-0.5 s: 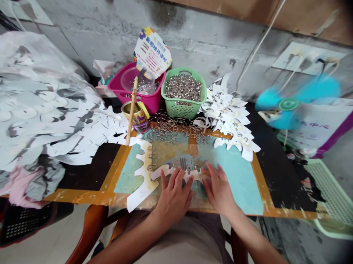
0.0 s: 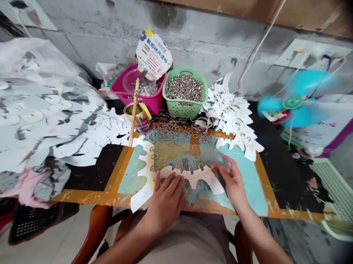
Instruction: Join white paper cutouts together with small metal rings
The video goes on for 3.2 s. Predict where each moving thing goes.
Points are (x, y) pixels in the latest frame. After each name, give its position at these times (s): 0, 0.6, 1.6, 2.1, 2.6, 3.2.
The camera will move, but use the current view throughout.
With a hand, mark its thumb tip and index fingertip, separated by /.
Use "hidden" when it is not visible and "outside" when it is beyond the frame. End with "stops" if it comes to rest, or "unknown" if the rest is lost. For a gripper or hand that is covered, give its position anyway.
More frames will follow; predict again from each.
white notched paper cutout with metal rings: (191, 176) (182, 176) (178, 175) (181, 176) (173, 177) (171, 177)
left hand: (184, 192)/(186, 180) (176, 192)/(180, 183) (177, 193)/(181, 187) (171, 192)/(174, 182) (162, 184)/(168, 176) (160, 176)/(165, 167)
right hand: (223, 166)/(223, 155) (188, 186)/(185, 168) (190, 185)/(187, 164) (197, 177)/(195, 160) (177, 185)/(170, 168) (178, 175)/(177, 158)

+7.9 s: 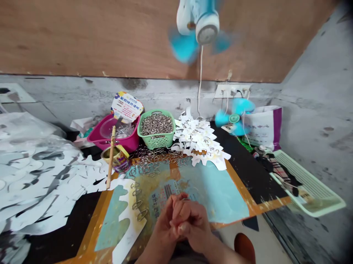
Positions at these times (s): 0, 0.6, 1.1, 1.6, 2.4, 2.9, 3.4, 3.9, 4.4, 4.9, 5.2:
right hand: (177, 229)/(175, 234) (214, 172)/(214, 189) (188, 205)/(183, 189) unknown

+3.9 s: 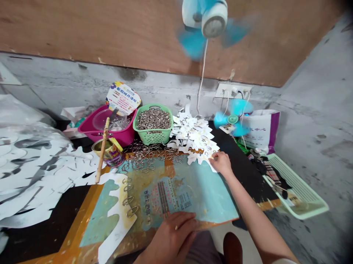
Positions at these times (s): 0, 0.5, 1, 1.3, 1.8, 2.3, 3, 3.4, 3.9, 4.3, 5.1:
white notched paper cutout with metal rings: (122, 208) (122, 208) (122, 208) (122, 208) (122, 211) (131, 221) (150, 211) (154, 207) (166, 209) (156, 203) (155, 205)
left hand: (193, 233)/(201, 225) (199, 217)/(204, 208) (209, 224)/(214, 223) (156, 242)/(168, 237) (122, 224)/(117, 235) (134, 231)/(130, 225) (161, 215)/(157, 214) (166, 212)/(162, 206) outside/(182, 233) (181, 204)/(186, 194) (182, 211)/(184, 214)
right hand: (210, 159)/(212, 158) (211, 164)/(210, 159) (170, 222)/(156, 225) (178, 203)/(172, 194) (117, 263)/(115, 250) (147, 214)/(146, 210) (172, 208)/(169, 209) (173, 206)/(168, 204) (184, 205)/(181, 208) (187, 204)/(182, 207) (188, 207)/(184, 211)

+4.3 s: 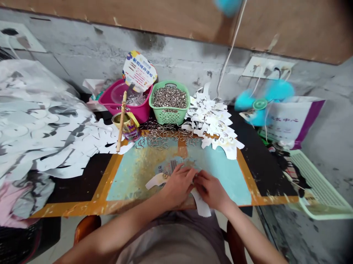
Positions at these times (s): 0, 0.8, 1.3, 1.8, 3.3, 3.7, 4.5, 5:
white notched paper cutout with metal rings: (168, 177) (168, 179) (181, 182) (182, 182) (180, 182) (189, 193) (179, 184) (179, 183)
left hand: (192, 182)/(198, 175) (193, 188)/(194, 192) (191, 186)/(197, 189) (192, 187)/(198, 188) (195, 191)/(198, 190) (192, 189)/(201, 185) (189, 191)/(193, 192) (189, 191)/(193, 192)
right hand: (198, 184)/(193, 185) (199, 186)/(194, 189) (207, 191)/(198, 185) (205, 191)/(198, 189) (204, 198)/(196, 190) (203, 201)/(194, 192) (201, 200)/(191, 187) (198, 198)/(191, 185)

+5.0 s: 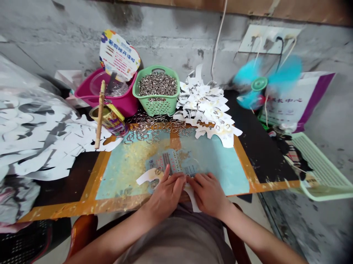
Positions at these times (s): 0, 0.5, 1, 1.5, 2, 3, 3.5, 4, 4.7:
white notched paper cutout with metal rings: (171, 177) (178, 183) (165, 177) (176, 181) (170, 178) (172, 177) (175, 184) (184, 200) (183, 194)
left hand: (182, 184)/(186, 185) (180, 181)/(184, 180) (183, 179)/(186, 181) (175, 187)/(184, 177) (178, 195)/(187, 178) (183, 196)/(186, 188) (176, 200)/(184, 188) unknown
right hand: (193, 190)/(185, 178) (197, 197)/(187, 187) (196, 194)/(188, 181) (196, 197)/(185, 184) (196, 193)/(189, 183) (197, 193)/(189, 187) (190, 182)/(191, 187) (194, 189)/(196, 192) (193, 196)/(191, 196)

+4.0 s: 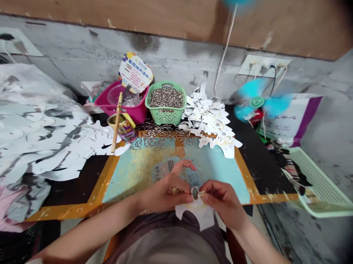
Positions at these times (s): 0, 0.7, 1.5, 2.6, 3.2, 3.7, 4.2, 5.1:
white notched paper cutout with metal rings: (190, 205) (189, 199) (192, 199) (188, 186) (181, 180) (171, 186) (179, 187) (174, 182)
right hand: (200, 194)/(201, 198) (200, 200)/(197, 201) (193, 184)/(193, 187) (200, 180)/(197, 183) (229, 170)/(229, 167) (272, 196)/(284, 196) (268, 189)/(293, 193) (186, 182)/(182, 181)

